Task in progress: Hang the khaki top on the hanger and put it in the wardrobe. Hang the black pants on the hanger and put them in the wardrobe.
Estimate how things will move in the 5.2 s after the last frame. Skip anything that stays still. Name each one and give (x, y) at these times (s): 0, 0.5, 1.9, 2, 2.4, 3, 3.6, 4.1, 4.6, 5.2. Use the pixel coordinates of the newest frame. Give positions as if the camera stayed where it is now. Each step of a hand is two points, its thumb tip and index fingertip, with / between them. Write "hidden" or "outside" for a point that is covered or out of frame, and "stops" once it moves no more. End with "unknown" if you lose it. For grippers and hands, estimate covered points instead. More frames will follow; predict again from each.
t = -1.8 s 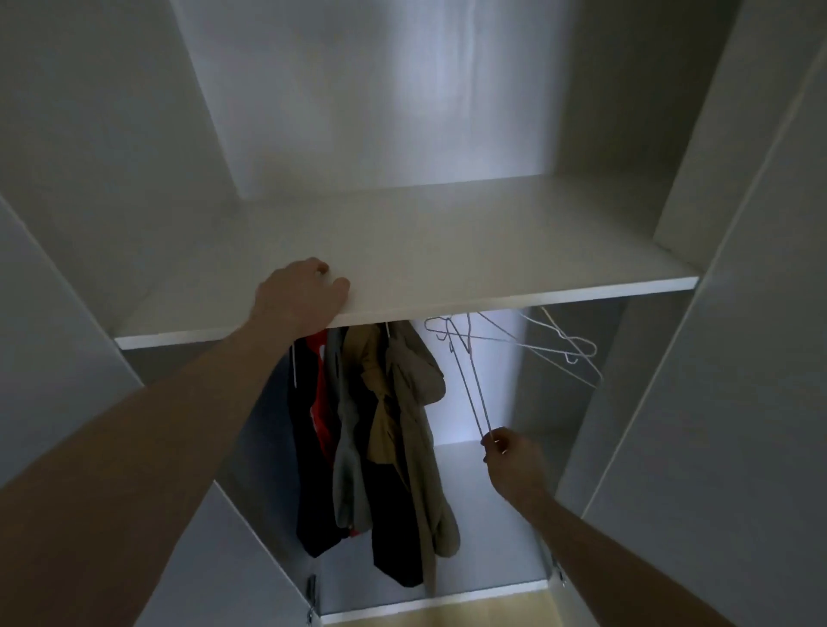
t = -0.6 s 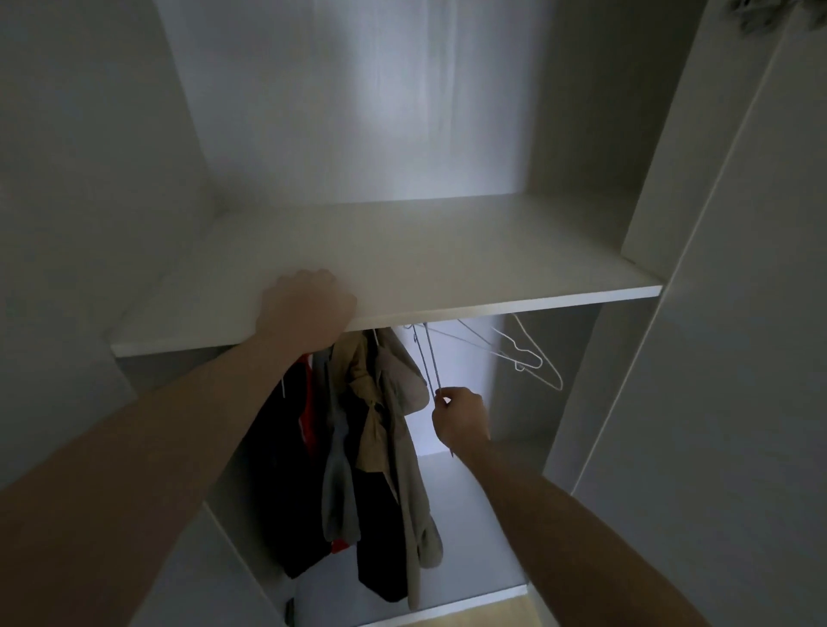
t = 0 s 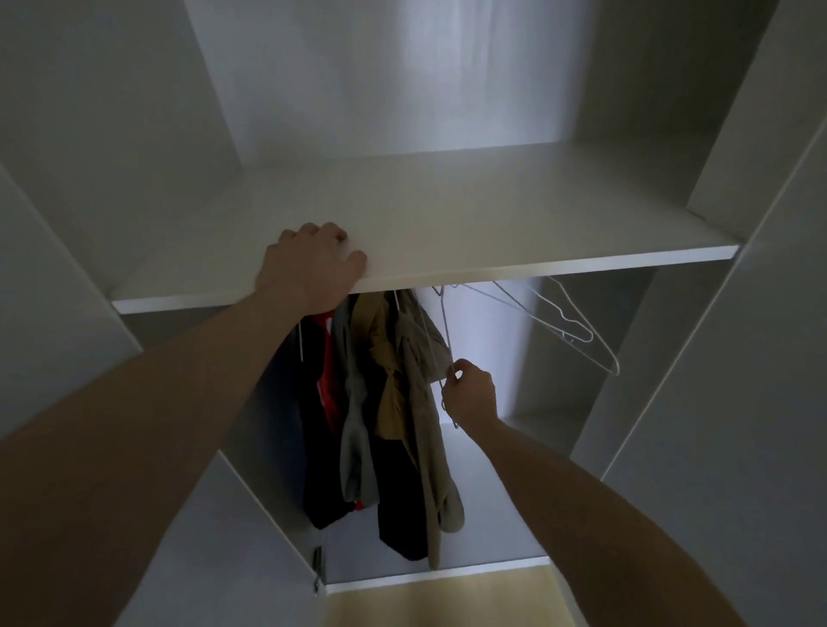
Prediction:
white wire hanger: (446, 343) (486, 416) hidden hidden hidden hidden hidden hidden hidden hidden
right hand: (454, 375)/(447, 378) (526, 489)/(515, 496) unknown

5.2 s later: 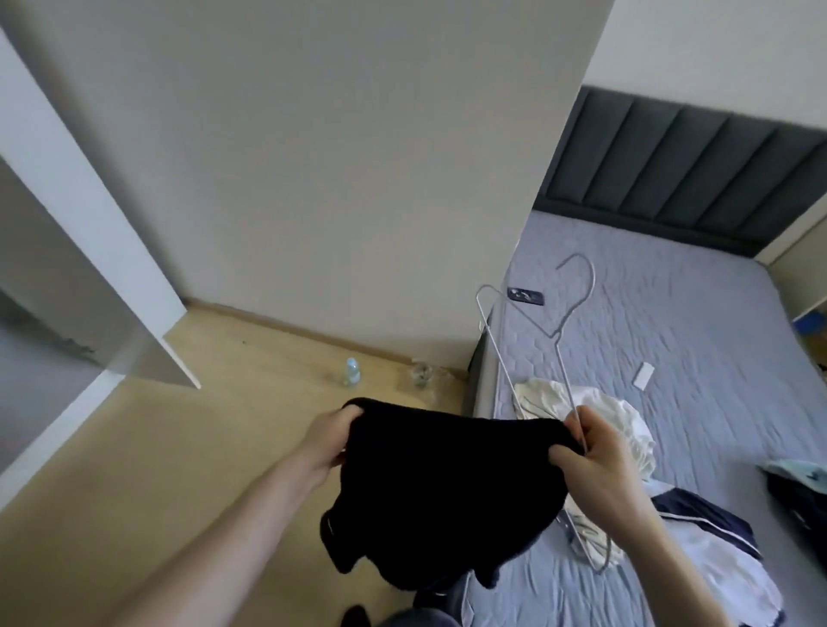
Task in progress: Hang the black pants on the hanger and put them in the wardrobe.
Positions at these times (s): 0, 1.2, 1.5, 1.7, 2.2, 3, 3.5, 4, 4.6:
white wire hanger: (543, 381) (382, 395) (323, 405) (337, 379) (346, 379) (188, 287) (150, 224) (90, 218) outside
dark navy velvet garment: (446, 491) (198, 479) (219, 478) (249, 454) (295, 435) (209, 400) (198, 308) (117, 269) outside
left hand: (363, 416)/(373, 428) (231, 329)/(232, 348) (269, 325)/(265, 350) (291, 341)/(309, 350) (270, 318)/(274, 324) (85, 275)/(92, 279) (117, 274)/(117, 289) (17, 233)/(29, 242) outside
right hand: (555, 459)/(582, 450) (468, 403)/(452, 417) (392, 403)/(389, 431) (384, 386)/(406, 430) (431, 384)/(424, 399) (390, 356)/(385, 353) (174, 242)/(153, 233) (176, 205)/(151, 188) outside

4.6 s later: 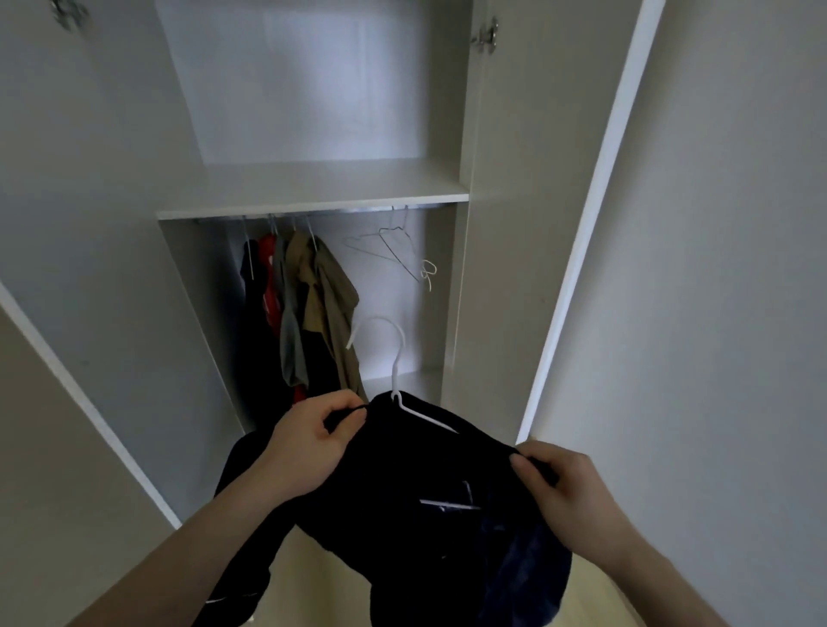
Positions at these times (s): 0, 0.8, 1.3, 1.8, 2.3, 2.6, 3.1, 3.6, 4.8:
white wire hanger: (403, 414) (405, 284) (382, 250) (365, 229) (377, 237) (363, 231) hidden hidden hidden
dark navy velvet garment: (413, 511) (409, 359) (390, 315) (372, 297) (381, 303) (380, 300) (361, 301) (357, 312) (367, 300)
left hand: (363, 410)/(371, 419) (340, 268)/(348, 253) (315, 194)/(313, 184) (313, 195)/(298, 189) stops
right hand: (513, 450)/(514, 471) (441, 333)/(439, 348) (400, 288)/(397, 294) (376, 255)/(373, 260) (388, 267)/(385, 270) (371, 256)/(368, 258) (352, 246)/(352, 250) (350, 267)/(350, 270) (406, 263)/(413, 268)

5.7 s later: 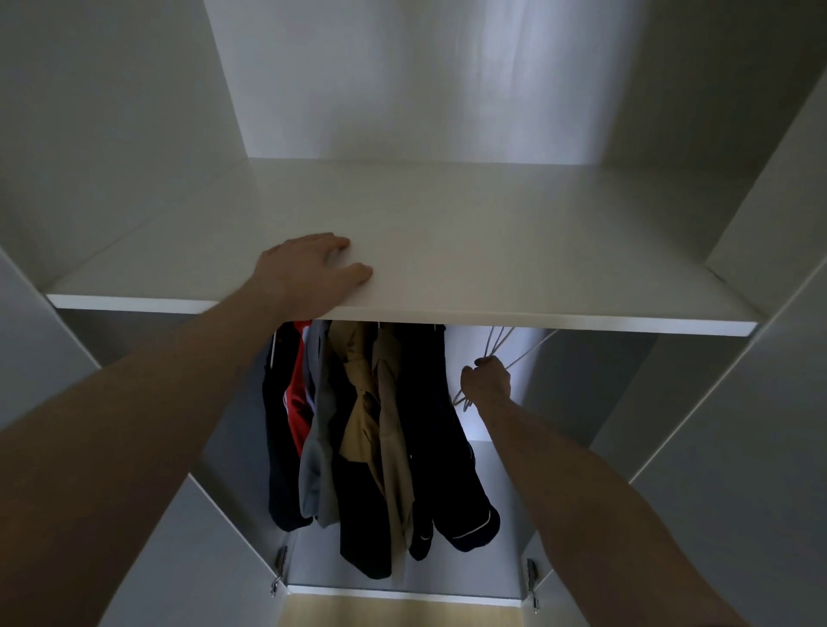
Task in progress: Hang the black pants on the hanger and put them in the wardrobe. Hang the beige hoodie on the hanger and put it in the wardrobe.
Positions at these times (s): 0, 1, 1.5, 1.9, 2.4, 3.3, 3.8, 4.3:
white wire hanger: (510, 356) (530, 363) (518, 369) (534, 364) (535, 356) (497, 374) (525, 625) hidden
thin wire hanger: (481, 362) (512, 361) (494, 366) stops
left hand: (369, 263)/(344, 235) (369, 262)/(343, 237) (369, 262)/(343, 237) (367, 261)/(344, 236) (366, 261)/(342, 235) (367, 264)/(345, 242) (357, 268)/(352, 272) outside
right hand: (470, 367)/(479, 363) (520, 381)/(518, 372) (512, 393)/(507, 380) (532, 394)/(526, 379) (526, 383)/(537, 353) (521, 421)/(517, 414) outside unknown

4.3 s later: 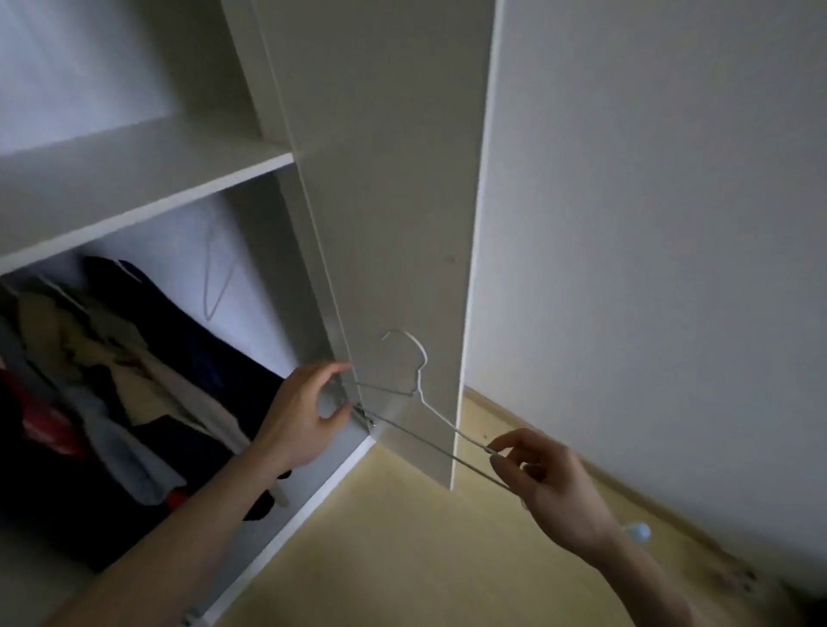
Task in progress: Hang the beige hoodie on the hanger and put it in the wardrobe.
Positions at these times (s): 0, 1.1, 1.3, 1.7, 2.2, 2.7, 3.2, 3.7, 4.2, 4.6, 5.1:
white wire hanger: (420, 416) hidden hidden outside outside outside outside hidden hidden hidden hidden
left hand: (349, 403)/(352, 370) outside outside outside outside outside unknown

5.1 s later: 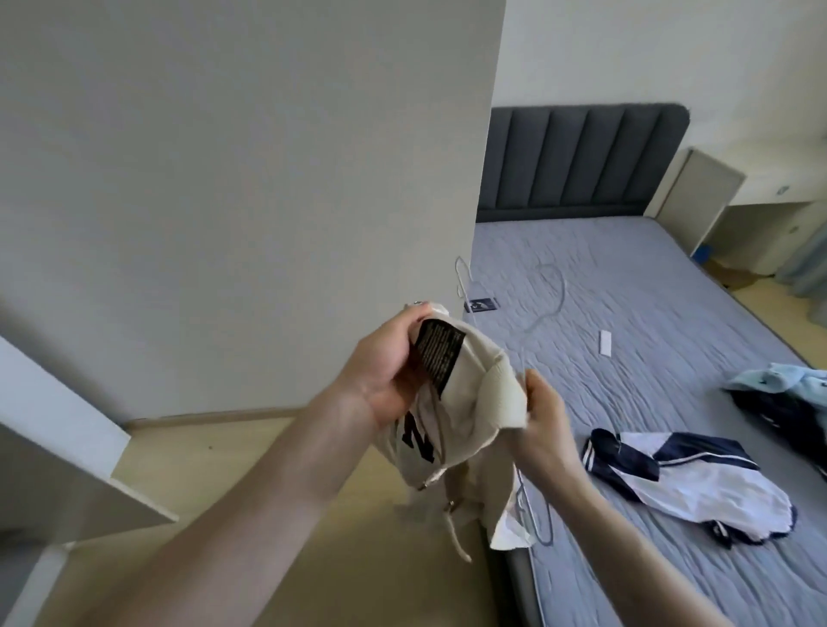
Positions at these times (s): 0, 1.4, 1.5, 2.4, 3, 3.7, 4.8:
white wire hanger: (510, 356) (562, 353) (562, 366) (357, 380) (472, 363) (581, 344) (308, 387)
beige hoodie: (459, 414) (405, 468) (391, 461) (326, 518) (396, 470) (360, 475) (351, 563)
left hand: (435, 306)/(450, 317) (268, 369)/(280, 387) (282, 332)/(290, 359) (245, 595)/(255, 580) (315, 544)/(309, 570) (212, 350)/(181, 391) (317, 570)/(311, 545)
right hand: (493, 406)/(513, 410) (559, 393)/(553, 394) (558, 423)/(568, 404) (348, 412)/(348, 404) (456, 378)/(454, 371) (531, 367)/(557, 375) (297, 440)/(342, 417)

